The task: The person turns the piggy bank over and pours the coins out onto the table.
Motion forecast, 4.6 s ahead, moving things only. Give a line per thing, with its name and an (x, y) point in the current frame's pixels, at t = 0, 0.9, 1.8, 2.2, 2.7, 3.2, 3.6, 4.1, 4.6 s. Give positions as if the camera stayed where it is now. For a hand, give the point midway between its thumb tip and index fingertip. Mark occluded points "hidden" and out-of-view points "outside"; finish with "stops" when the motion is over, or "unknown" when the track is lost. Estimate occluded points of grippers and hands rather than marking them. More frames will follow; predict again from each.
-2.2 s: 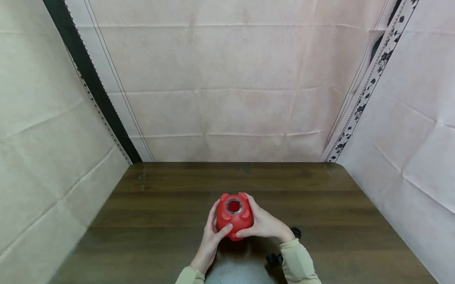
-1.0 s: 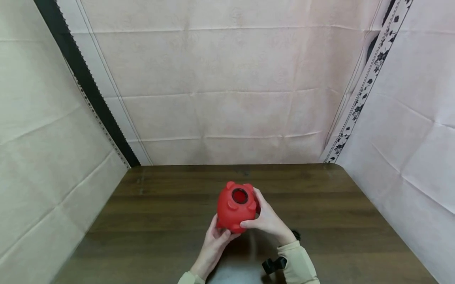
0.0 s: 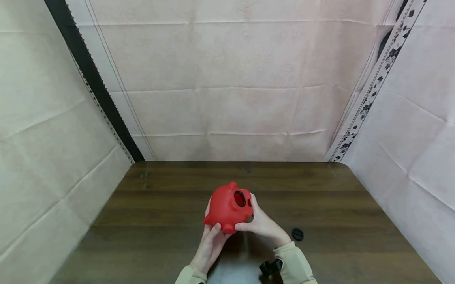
red piggy bank: (229, 207) (231, 210) (231, 212) (237, 205) (242, 197) (241, 197) (238, 201) (239, 204) (240, 206)
left hand: (216, 209) (223, 211) (227, 213) (223, 206) (224, 199) (228, 198) (227, 200) stops
right hand: (235, 206) (236, 210) (232, 214) (239, 206) (248, 198) (249, 197) (247, 201) stops

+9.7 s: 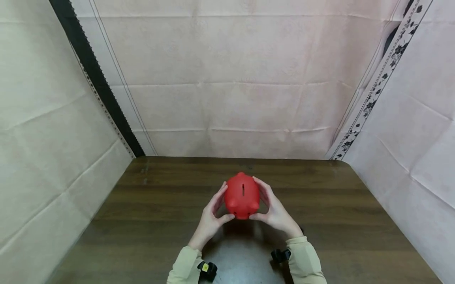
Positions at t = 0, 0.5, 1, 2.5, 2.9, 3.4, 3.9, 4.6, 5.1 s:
left hand: (230, 200) (228, 190) (228, 189) (226, 198) (225, 193) (225, 197) (226, 195) (228, 198) (228, 199)
right hand: (250, 198) (249, 189) (250, 189) (246, 198) (245, 193) (245, 195) (246, 195) (249, 197) (249, 198)

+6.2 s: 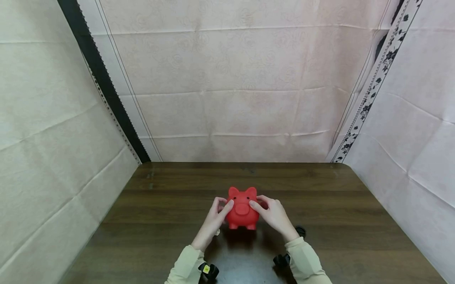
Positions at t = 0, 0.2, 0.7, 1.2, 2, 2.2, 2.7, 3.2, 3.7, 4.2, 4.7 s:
red piggy bank: (242, 208) (242, 208) (241, 200) (243, 197) (244, 199) (245, 199) (244, 202) (244, 210) (246, 211) (245, 210) (244, 201)

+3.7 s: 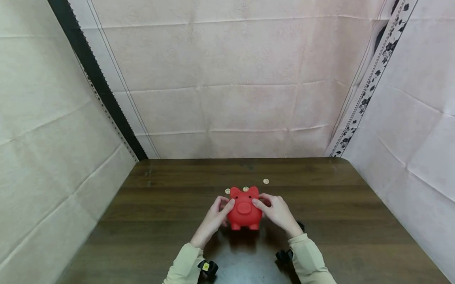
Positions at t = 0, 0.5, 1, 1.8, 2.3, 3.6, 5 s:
red piggy bank: (244, 208) (243, 208) (242, 198) (243, 195) (242, 198) (240, 207) (239, 196)

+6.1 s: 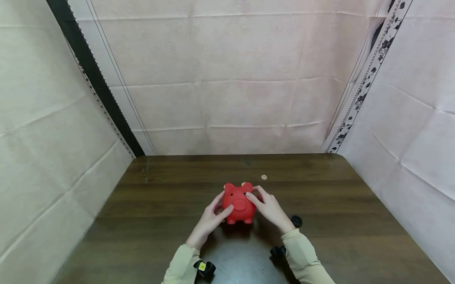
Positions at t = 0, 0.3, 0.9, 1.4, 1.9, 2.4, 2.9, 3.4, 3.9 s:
right hand: (245, 193) (245, 193) (244, 191) (247, 197) (247, 200) (246, 204) (247, 199) (248, 192) (248, 194)

